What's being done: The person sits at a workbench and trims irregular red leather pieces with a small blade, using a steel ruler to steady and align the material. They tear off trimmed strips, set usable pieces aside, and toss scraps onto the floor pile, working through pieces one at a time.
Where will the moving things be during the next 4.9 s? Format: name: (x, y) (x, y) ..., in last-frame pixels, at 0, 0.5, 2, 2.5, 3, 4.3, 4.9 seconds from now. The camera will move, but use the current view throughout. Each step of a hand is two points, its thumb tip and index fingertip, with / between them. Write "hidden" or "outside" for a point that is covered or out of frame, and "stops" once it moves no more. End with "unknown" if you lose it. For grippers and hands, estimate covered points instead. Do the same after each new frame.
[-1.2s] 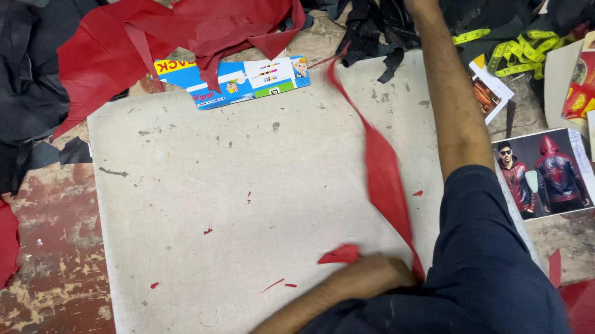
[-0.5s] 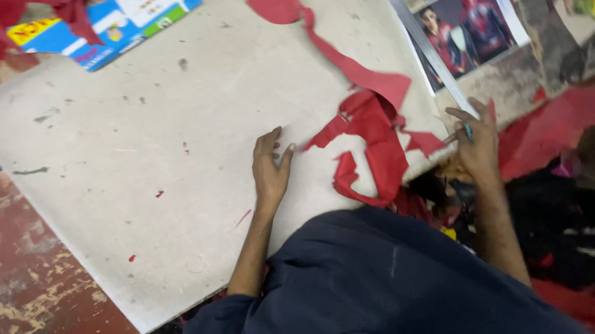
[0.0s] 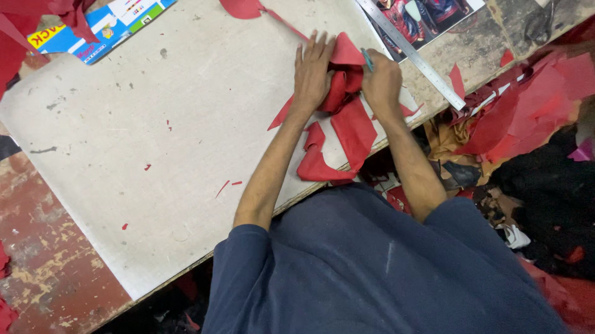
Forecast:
teal-handled cutting blade: (367, 60) (452, 104) (307, 203) (339, 143) (485, 118) (350, 138) (395, 176)
long red leather strip: (344, 51) (365, 116) (297, 92) (315, 103) (322, 73) (324, 126) (347, 157)
jagged looped red leather offcut: (351, 132) (351, 132) (351, 132) (351, 132) (351, 132) (351, 132) (328, 192)
left hand: (328, 66)/(332, 37) (296, 93)/(290, 106) unknown
right hand: (365, 66)/(365, 57) (437, 120)/(438, 105) (303, 206)/(301, 202) (330, 106)/(339, 91) (455, 120)/(462, 117) (344, 139)/(348, 128) (395, 185)/(401, 185)

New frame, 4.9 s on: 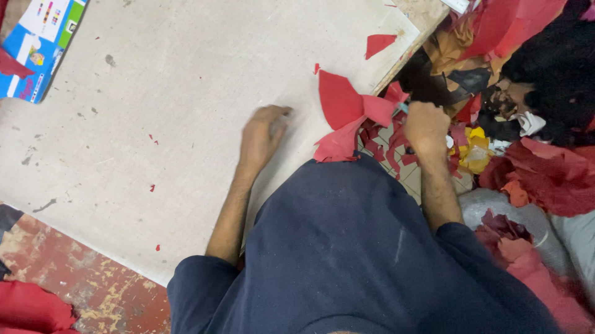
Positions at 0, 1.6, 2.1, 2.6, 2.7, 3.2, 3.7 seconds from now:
teal-handled cutting blade: (403, 108) hidden (263, 53) outside outside (508, 98) (552, 153)
ragged pointed red leather piece: (11, 63) hidden (277, 155) (251, 161) (252, 160) (364, 115) (436, 125)
left hand: (288, 128)/(292, 112) (87, 266)/(84, 225) (259, 183)/(260, 147) (230, 152)/(224, 134) (200, 152)/(185, 134) (217, 132)/(199, 109) (310, 156)/(306, 133)

